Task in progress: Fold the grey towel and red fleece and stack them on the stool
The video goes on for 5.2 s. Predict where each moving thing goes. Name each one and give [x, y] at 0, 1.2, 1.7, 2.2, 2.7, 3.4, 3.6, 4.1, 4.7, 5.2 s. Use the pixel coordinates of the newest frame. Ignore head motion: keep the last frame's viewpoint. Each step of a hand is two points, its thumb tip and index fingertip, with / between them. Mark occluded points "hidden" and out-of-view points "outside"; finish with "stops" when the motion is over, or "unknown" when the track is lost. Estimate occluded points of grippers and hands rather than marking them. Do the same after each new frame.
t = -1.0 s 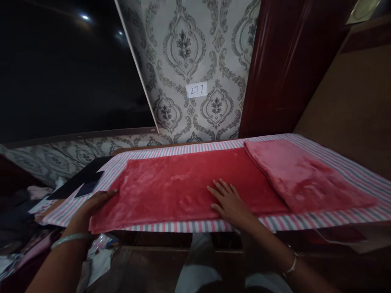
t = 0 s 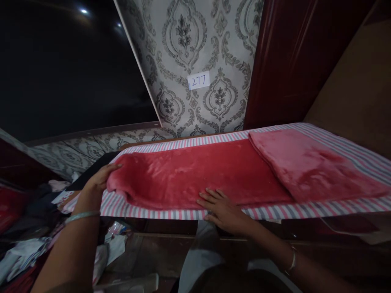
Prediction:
red fleece blanket: [238, 172] [249, 159] [253, 157] [255, 161] [255, 167] stops
left hand: [128, 158]/[129, 162] [219, 204]/[226, 179] [234, 200]/[241, 182] [236, 195]/[244, 185] [233, 199]/[236, 192] [187, 193]/[185, 185] [199, 200]/[199, 192] [219, 200]/[220, 198] [183, 199]/[186, 200] [177, 199]/[177, 196]
right hand: [205, 217]/[195, 201] [217, 158]/[217, 155] [228, 154]/[225, 147] [230, 163]/[228, 151] [232, 182]/[235, 183] [238, 185]/[238, 185] [239, 183]/[237, 182] [240, 178]/[243, 179] [240, 181]/[244, 182] [240, 190]/[243, 188]

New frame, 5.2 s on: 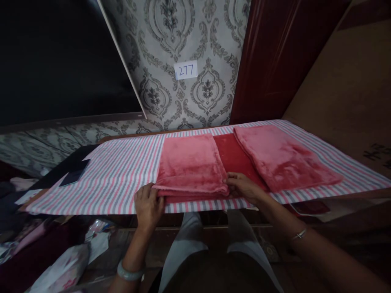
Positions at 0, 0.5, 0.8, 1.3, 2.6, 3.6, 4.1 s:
left hand: [159, 194]/[160, 190] [155, 198]/[156, 195] [157, 200]/[163, 193] [181, 165]/[185, 160] [208, 128]/[203, 132] [206, 131]/[205, 131] [211, 143]/[211, 137]
right hand: [222, 182]/[225, 180] [225, 183]/[228, 181] [225, 183]/[223, 170] [223, 184]/[218, 166] [224, 187]/[220, 182] [226, 185]/[220, 181] [209, 181]/[206, 163]

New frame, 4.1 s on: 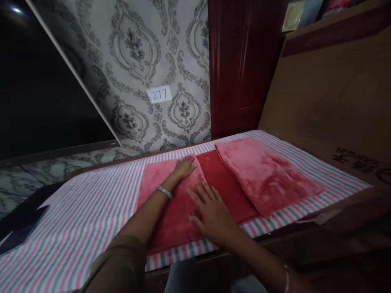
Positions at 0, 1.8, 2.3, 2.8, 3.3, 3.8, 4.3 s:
red fleece blanket: [223, 183] [224, 187] [218, 190] [222, 188] [220, 182] [218, 183] [217, 182]
right hand: [194, 218]/[190, 195] [255, 202]/[247, 186] [250, 205]/[236, 190] [261, 211]/[250, 200] [269, 209]/[254, 197] [264, 209]/[249, 199] [252, 213]/[248, 195]

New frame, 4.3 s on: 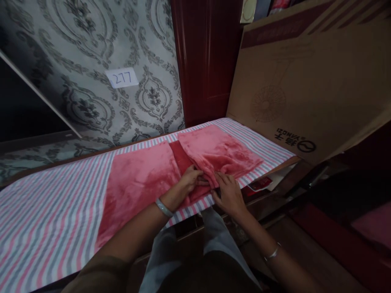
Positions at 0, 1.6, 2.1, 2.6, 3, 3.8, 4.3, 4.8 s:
right hand: [214, 188]/[211, 173] [217, 188]/[207, 181] [215, 189]/[204, 181] [210, 188]/[199, 179] [230, 160]/[224, 153] [225, 151]/[222, 147] [235, 173]/[226, 170] [233, 154]/[230, 143]

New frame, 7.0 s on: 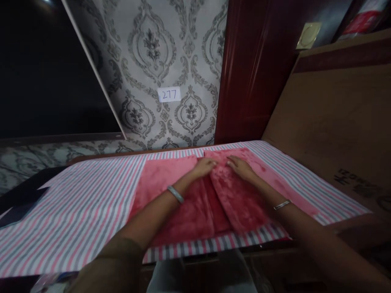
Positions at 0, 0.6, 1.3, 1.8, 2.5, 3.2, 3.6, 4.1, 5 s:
left hand: [216, 163]/[219, 163] [196, 170]/[192, 161] [198, 176]/[196, 168] [201, 178]/[196, 168] [186, 176]/[184, 166] [184, 188]/[183, 174] [174, 212]/[174, 194] [140, 230]/[128, 211] [132, 226]/[127, 209]
right hand: [226, 163]/[224, 158] [190, 222]/[190, 195] [205, 205]/[200, 186] [204, 204]/[203, 186] [182, 207]/[188, 188] [186, 209]/[190, 191] [186, 210]/[190, 191] [186, 210]/[190, 191] [167, 229]/[173, 199]

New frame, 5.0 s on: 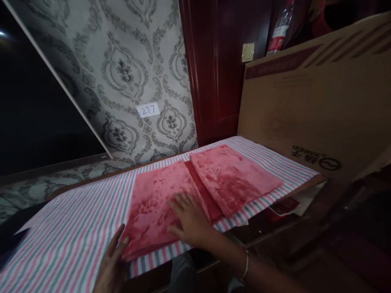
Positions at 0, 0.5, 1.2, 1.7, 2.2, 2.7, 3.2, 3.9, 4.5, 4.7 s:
red fleece blanket: [200, 190] [198, 191] [199, 191] [199, 190] [231, 169] [232, 172] [229, 170] [226, 169] [201, 189] [201, 190]
left hand: [133, 235]/[126, 223] [131, 217]/[127, 208] [140, 186]/[133, 184] [140, 176]/[133, 171] [212, 127]/[208, 119] [221, 156]/[221, 152] [201, 164]/[192, 161] [203, 161]/[195, 150] [161, 204]/[162, 198] [162, 223]/[158, 209]
right hand: [167, 229]/[168, 202] [166, 238]/[154, 215] [168, 244]/[155, 222] [169, 233]/[155, 212] [252, 169]/[251, 168] [258, 173]/[255, 172] [263, 178]/[263, 176] [266, 172]/[265, 171] [238, 204]/[236, 192] [234, 203]/[233, 188]

